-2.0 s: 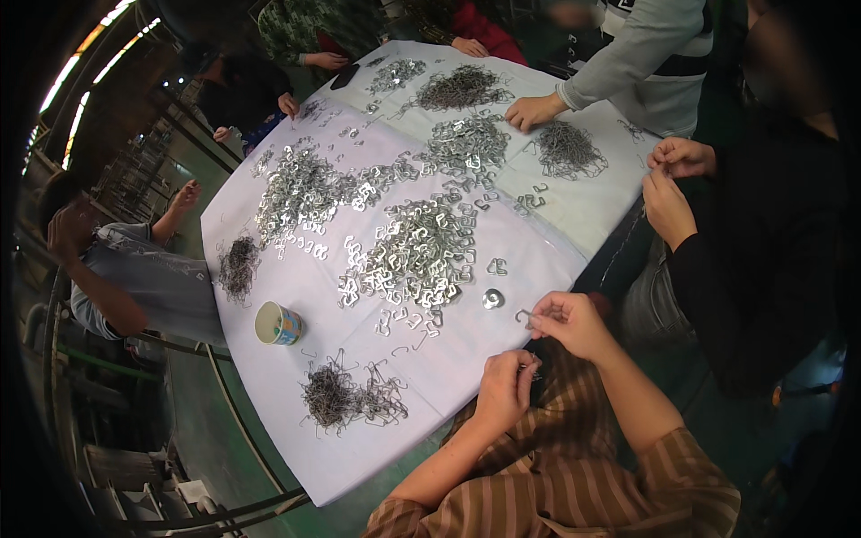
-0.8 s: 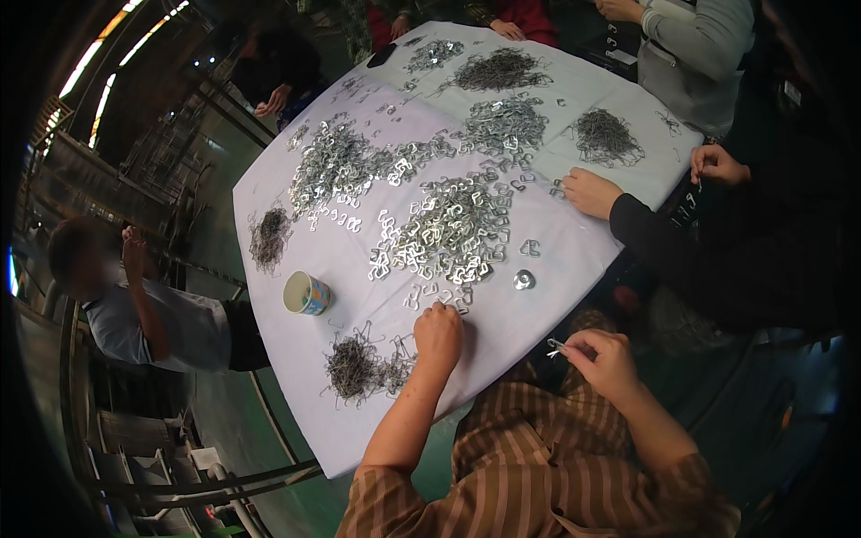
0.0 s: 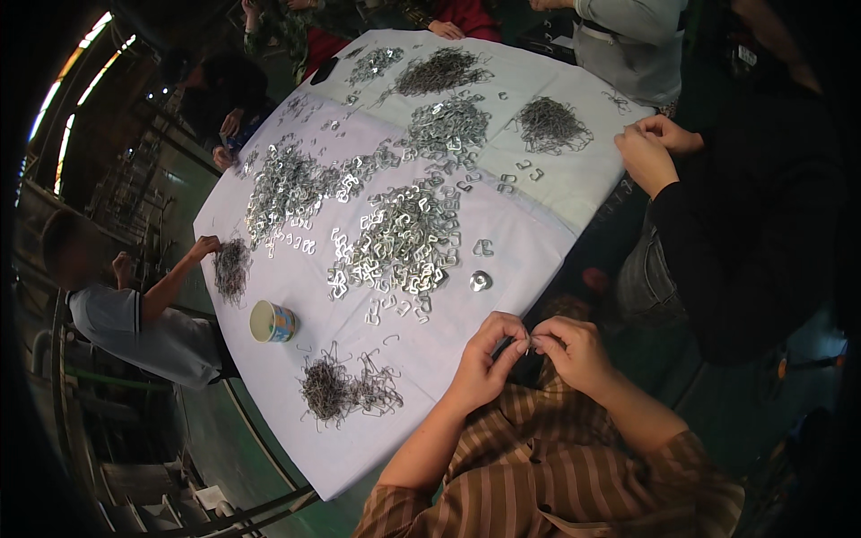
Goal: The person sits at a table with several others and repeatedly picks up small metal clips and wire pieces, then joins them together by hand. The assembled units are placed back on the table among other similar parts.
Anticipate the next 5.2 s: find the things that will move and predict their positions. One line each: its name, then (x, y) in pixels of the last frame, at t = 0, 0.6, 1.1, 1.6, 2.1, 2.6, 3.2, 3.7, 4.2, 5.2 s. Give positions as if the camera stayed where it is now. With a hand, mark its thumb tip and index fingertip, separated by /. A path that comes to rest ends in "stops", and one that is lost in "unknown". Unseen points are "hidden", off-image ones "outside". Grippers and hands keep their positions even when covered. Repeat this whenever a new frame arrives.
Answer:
chain of metal clips and wire hooks: (529, 346) (525, 341) (530, 365) (527, 345) (523, 339) (526, 343) (518, 357) (517, 357) (516, 355) (522, 364)
silver metal clip: (487, 249) (487, 249) (486, 249) (509, 289) (519, 326) hidden hidden hidden hidden hidden
left hand: (526, 345)/(523, 341) (517, 343)/(516, 339) (522, 358)/(525, 356) (520, 344)/(519, 339) (520, 345)/(518, 339) (370, 351)/(367, 350) (373, 350)/(368, 352) (510, 361)/(504, 355) (505, 357)/(502, 355) (522, 365)/(522, 362)
right hand: (536, 339)/(538, 338) (535, 325)/(538, 320) (491, 257)/(492, 256) (522, 292)/(522, 288) (536, 333)/(532, 325) (546, 340)/(544, 333) (541, 349)/(537, 344) (529, 354)/(526, 348) (529, 336)/(528, 331) (490, 262)/(489, 257)

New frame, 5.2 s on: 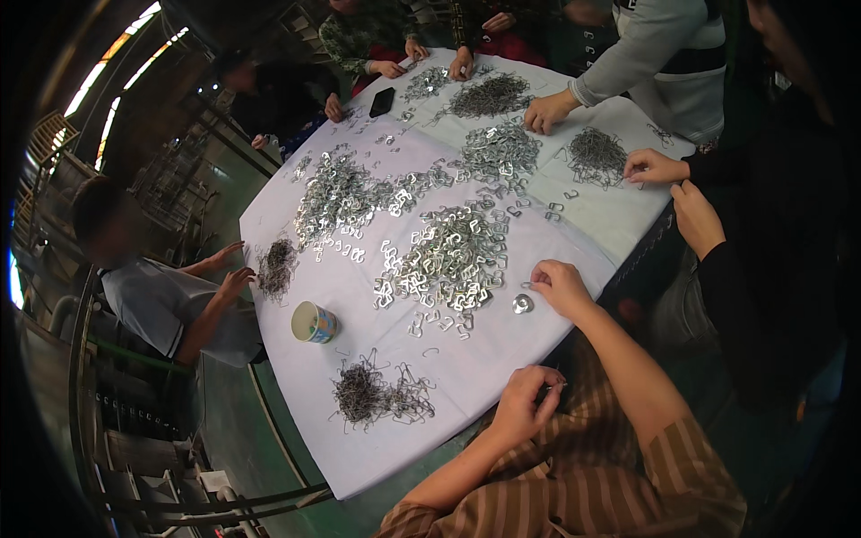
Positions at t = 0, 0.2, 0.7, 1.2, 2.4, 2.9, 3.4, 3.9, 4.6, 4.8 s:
chain of metal clips and wire hooks: (554, 386) (555, 379) (545, 370) (556, 369) (559, 370) (560, 371) (557, 372) (555, 374) (548, 377) (547, 377)
silver metal clip: (527, 285) (537, 320) (543, 357) hidden hidden hidden hidden hidden hidden hidden
left hand: (554, 388)/(554, 384) (550, 382)/(548, 377) (549, 375)/(545, 371) (533, 365)/(536, 352) (441, 344)/(444, 334) (414, 385)/(417, 378) (427, 387)/(425, 383) (435, 380)/(431, 382) (544, 383)/(540, 377) (543, 380)/(539, 375)
right hand: (533, 287)/(532, 281) (546, 318)/(543, 314) (560, 362)/(556, 352) (572, 365)/(571, 356) (578, 369)/(579, 358) (577, 371)/(577, 361) (576, 374)/(577, 363) (570, 377)/(570, 365) (558, 382)/(559, 364) (559, 381)/(557, 363)

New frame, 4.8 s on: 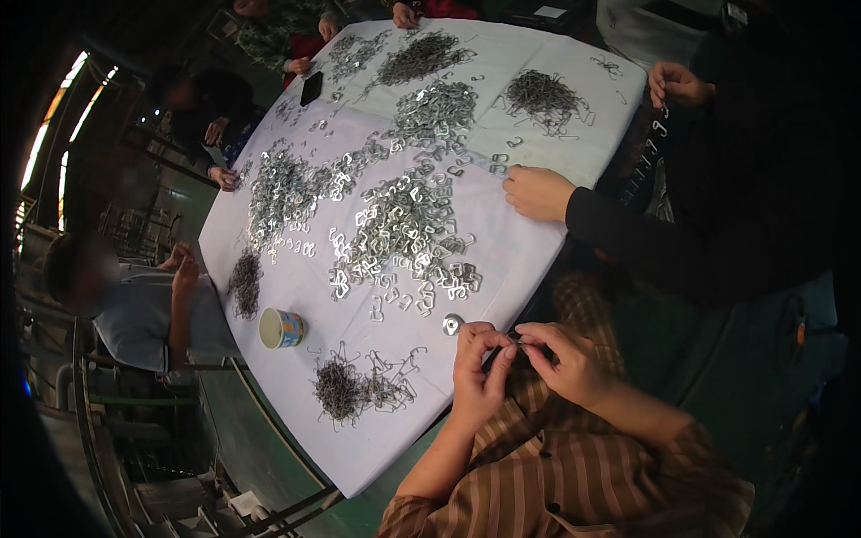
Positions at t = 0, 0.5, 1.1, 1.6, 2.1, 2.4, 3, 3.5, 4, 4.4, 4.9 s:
silver metal clip: hidden hidden (488, 284) (497, 314) (506, 325) (511, 330) hidden hidden hidden hidden hidden
left hand: (513, 348)/(508, 343) (507, 349)/(505, 346) (512, 352)/(511, 350) (506, 343)/(504, 341) (516, 348)/(512, 343) (521, 347)/(518, 345) (438, 348)/(436, 342) (394, 363)/(392, 363) (465, 357)/(460, 355) (506, 350)/(501, 344) (505, 350)/(506, 347)
right hand: (530, 347)/(523, 329) (508, 299)/(504, 281) (490, 286)/(490, 281) (502, 308)/(506, 314) (515, 323)/(521, 324) (524, 329)/(531, 329) (535, 332)/(540, 331) (533, 334)/(533, 328) (522, 347)/(521, 339) (522, 353)/(520, 344) (489, 296)/(487, 275)

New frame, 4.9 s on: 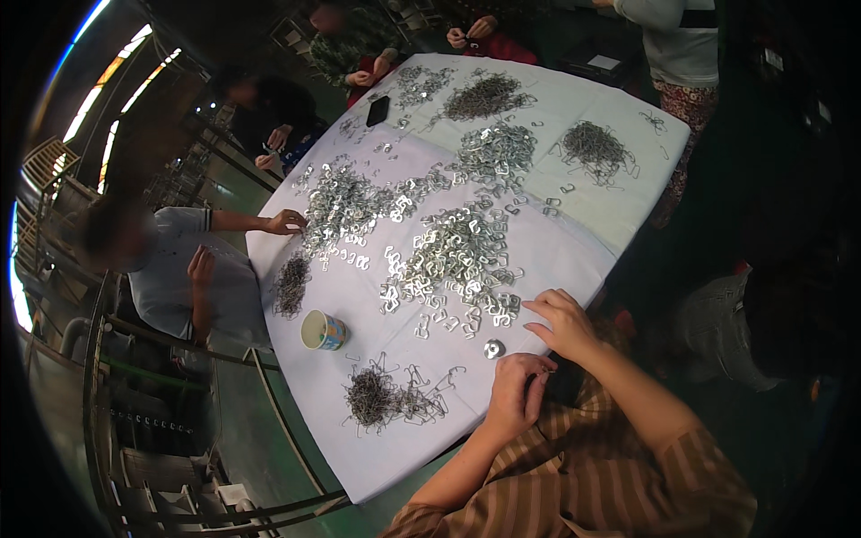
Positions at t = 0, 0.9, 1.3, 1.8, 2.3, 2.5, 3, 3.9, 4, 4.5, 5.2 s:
silver metal clip: hidden (538, 341) (544, 352) (547, 354) (547, 357) (546, 358) hidden hidden hidden hidden hidden
left hand: (539, 375)/(542, 370) (539, 372)/(541, 365) (544, 374)/(545, 368) (546, 374)/(545, 367) (553, 374)/(552, 368) (553, 374)/(552, 369) (393, 373)/(394, 373) (516, 383)/(510, 380) (537, 381)/(533, 376) (543, 376)/(542, 373) (538, 379)/(540, 374)
right hand: (529, 327)/(529, 307) (548, 350)/(535, 334) (556, 356)/(544, 331) (559, 357)/(547, 332) (562, 362)/(551, 340) (561, 364)/(550, 343) (573, 364)/(562, 345) (554, 373)/(549, 347) (554, 375)/(546, 347) (551, 377)/(541, 349) (552, 348)/(547, 331)

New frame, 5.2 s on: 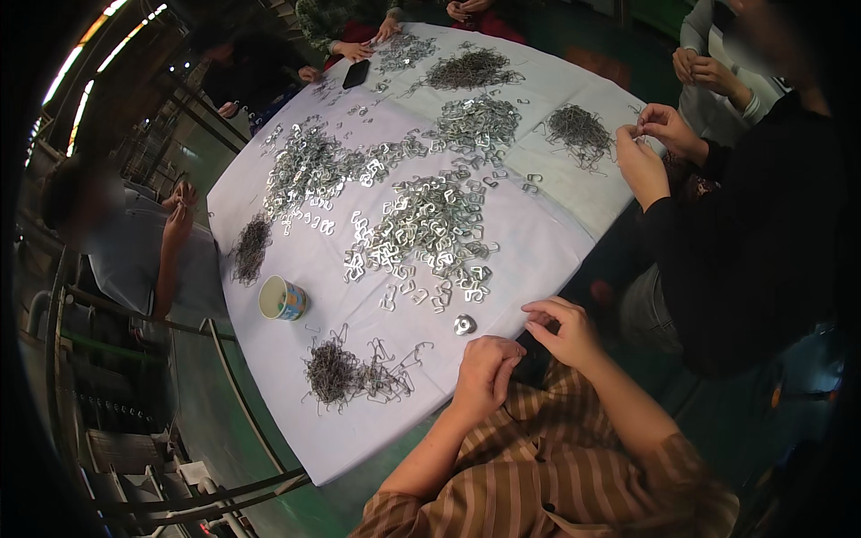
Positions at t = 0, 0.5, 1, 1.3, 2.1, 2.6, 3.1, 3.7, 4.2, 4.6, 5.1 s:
silver metal clip: hidden (468, 292) (509, 290) (515, 329) hidden hidden hidden hidden hidden hidden hidden
silver metal clip: hidden hidden hidden hidden hidden hidden hidden hidden hidden (480, 272) (505, 306)
left hand: (513, 358)/(517, 353) (526, 368)/(529, 361) (522, 357)/(523, 352) (518, 352)/(518, 345) (404, 342)/(401, 342) (403, 357)/(401, 360) (394, 346)/(389, 347) (502, 359)/(495, 357) (504, 355)/(502, 349) (509, 363)/(512, 360) (511, 352)/(512, 348)
right hand: (527, 328)/(523, 309) (473, 301)/(474, 291) (520, 299)/(515, 287) (530, 332)/(525, 322) (540, 341)/(538, 331) (539, 345)/(537, 335) (531, 353)/(529, 337) (524, 358)/(521, 342) (526, 332)/(524, 317) (486, 277)/(483, 274) (514, 305)/(513, 303)

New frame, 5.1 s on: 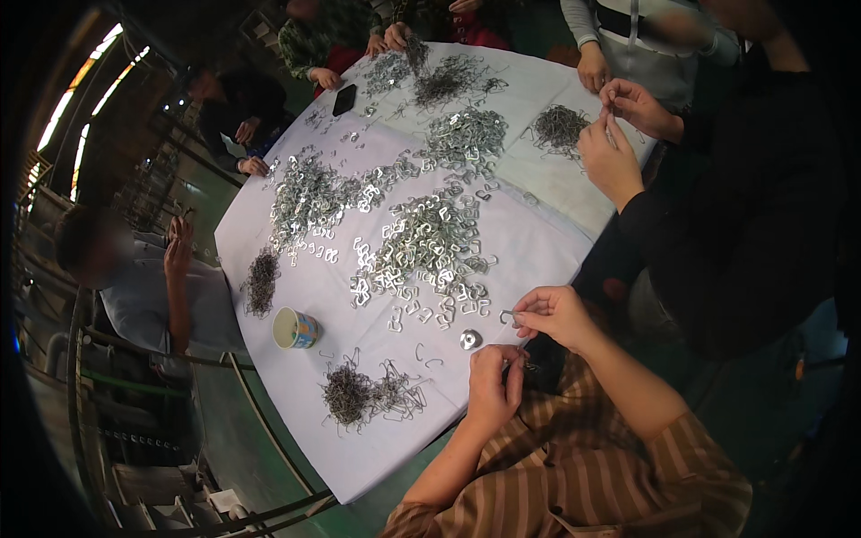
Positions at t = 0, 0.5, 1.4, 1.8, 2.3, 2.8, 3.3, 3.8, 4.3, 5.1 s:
silver metal clip: (507, 317) (520, 342) hidden hidden hidden hidden hidden hidden hidden hidden
silver metal clip: hidden hidden hidden hidden hidden hidden (482, 305) (503, 318) (515, 341) hidden
left hand: (517, 361)/(517, 358) (527, 359)/(525, 357) (416, 384)/(414, 387) (395, 374)/(389, 374) (501, 369)/(496, 365) (507, 367)/(506, 359) (513, 377)/(514, 373) (520, 367)/(518, 361) (520, 361)/(516, 356) (424, 367)/(422, 363)
right hand: (516, 315)/(515, 313) (536, 344)/(533, 336) (541, 351)/(536, 340) (539, 355)/(535, 341) (530, 362)/(527, 348) (529, 363)/(524, 351) (482, 311)/(485, 298) (503, 315)/(502, 313) (523, 339)/(516, 339) (552, 343)/(547, 341)

